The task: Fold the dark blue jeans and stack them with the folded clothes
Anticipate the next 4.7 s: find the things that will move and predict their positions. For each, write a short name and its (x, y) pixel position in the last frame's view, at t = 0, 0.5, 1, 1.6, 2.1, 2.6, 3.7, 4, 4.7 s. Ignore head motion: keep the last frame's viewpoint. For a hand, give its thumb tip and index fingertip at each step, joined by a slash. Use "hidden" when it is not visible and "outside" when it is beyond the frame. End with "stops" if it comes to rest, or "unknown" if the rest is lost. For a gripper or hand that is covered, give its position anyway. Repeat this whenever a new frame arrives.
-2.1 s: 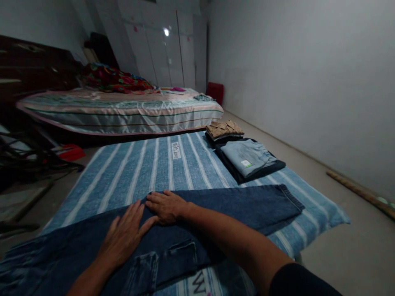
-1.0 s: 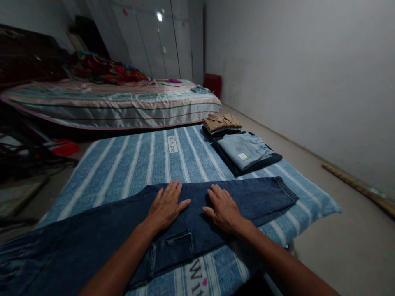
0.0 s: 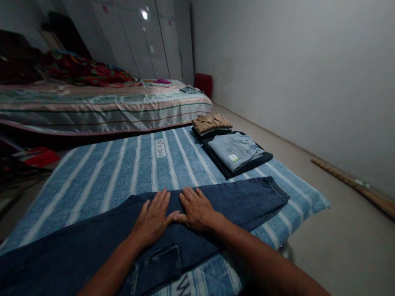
left hand: (173, 212)/(169, 195) (177, 212)/(169, 195) (177, 212)/(170, 195) (178, 213)/(170, 196) (178, 214)/(171, 196) (179, 215)/(172, 197) (149, 227)/(150, 208) (149, 229)/(151, 209) (142, 229)/(147, 211)
right hand: (171, 218)/(179, 195) (228, 200)/(233, 184) (244, 192)/(252, 180) (233, 197)/(240, 182) (246, 197)/(251, 183) (247, 196)/(254, 184) (156, 228)/(158, 205) (158, 229)/(163, 203) (140, 234)/(143, 210)

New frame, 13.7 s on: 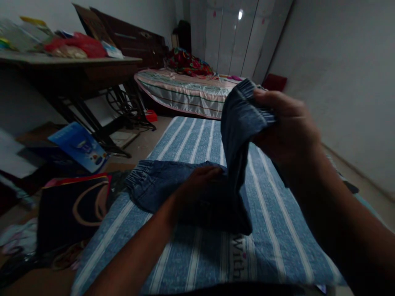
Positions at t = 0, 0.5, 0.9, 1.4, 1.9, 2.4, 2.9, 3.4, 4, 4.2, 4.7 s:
dark blue jeans: (213, 185) (196, 193) (193, 195) (194, 198) (196, 200) (199, 200) (198, 199) (198, 200) (204, 202) (206, 202) (208, 202)
left hand: (219, 170)/(225, 174) (151, 161)/(169, 162) (161, 173)/(162, 175) (159, 178)/(161, 171) (160, 183)/(161, 177) (162, 181)/(161, 175) (161, 174)/(161, 164) (162, 174)/(162, 163) (165, 182)/(164, 178) (163, 183)/(162, 181) (161, 187)/(154, 183)

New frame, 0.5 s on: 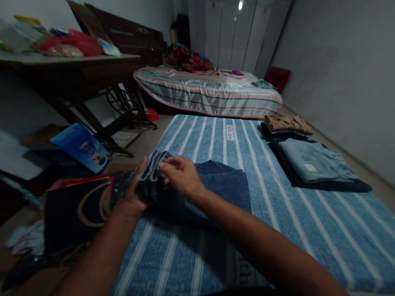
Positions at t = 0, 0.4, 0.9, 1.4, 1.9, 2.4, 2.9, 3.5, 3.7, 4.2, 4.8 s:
dark blue jeans: (199, 193) (195, 195) (197, 198) (199, 200) (202, 200) (201, 200) (201, 201) (208, 203) (209, 203) stops
left hand: (150, 162)/(170, 162) (162, 174)/(163, 176) (160, 180)/(161, 173) (161, 185)/(162, 178) (163, 183)/(162, 176) (162, 176)/(162, 165) (162, 176)/(162, 165) (166, 184)/(165, 179) (164, 184)/(163, 182) (162, 188)/(155, 184) (161, 192)/(156, 184)

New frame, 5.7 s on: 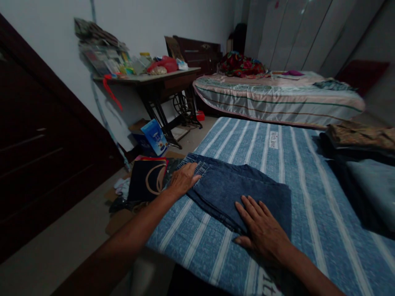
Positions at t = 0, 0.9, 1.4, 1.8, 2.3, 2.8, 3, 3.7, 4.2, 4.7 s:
left hand: (199, 176)/(198, 167) (214, 187)/(213, 173) (229, 185)/(225, 172) (235, 191)/(233, 177) (239, 193)/(234, 178) (239, 195)/(237, 182) (237, 193)/(238, 183) (237, 194)/(237, 182) (229, 191)/(231, 177) (208, 172)/(207, 161)

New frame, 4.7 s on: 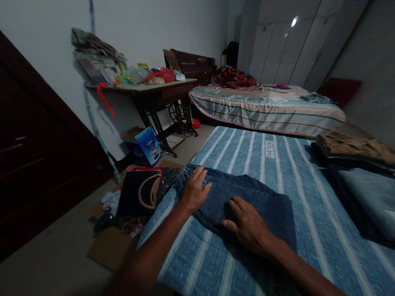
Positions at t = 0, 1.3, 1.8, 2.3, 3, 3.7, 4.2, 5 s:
dark blue jeans: (238, 205) (238, 205) (234, 206) (238, 204) (253, 215) (253, 213) (254, 211) (258, 206)
left hand: (209, 184)/(208, 172) (196, 188)/(184, 177) (198, 186)/(193, 180) (217, 185)/(208, 169) (255, 232)/(271, 223) (264, 234)/(273, 226) (263, 237)/(275, 230) (253, 203)/(256, 204)
right hand: (223, 221)/(228, 202) (218, 198)/(225, 181) (219, 197)/(224, 182) (234, 176)/(230, 183) (282, 190)/(272, 190) (279, 203)/(276, 196) (281, 205)/(277, 197) (248, 216)/(254, 198)

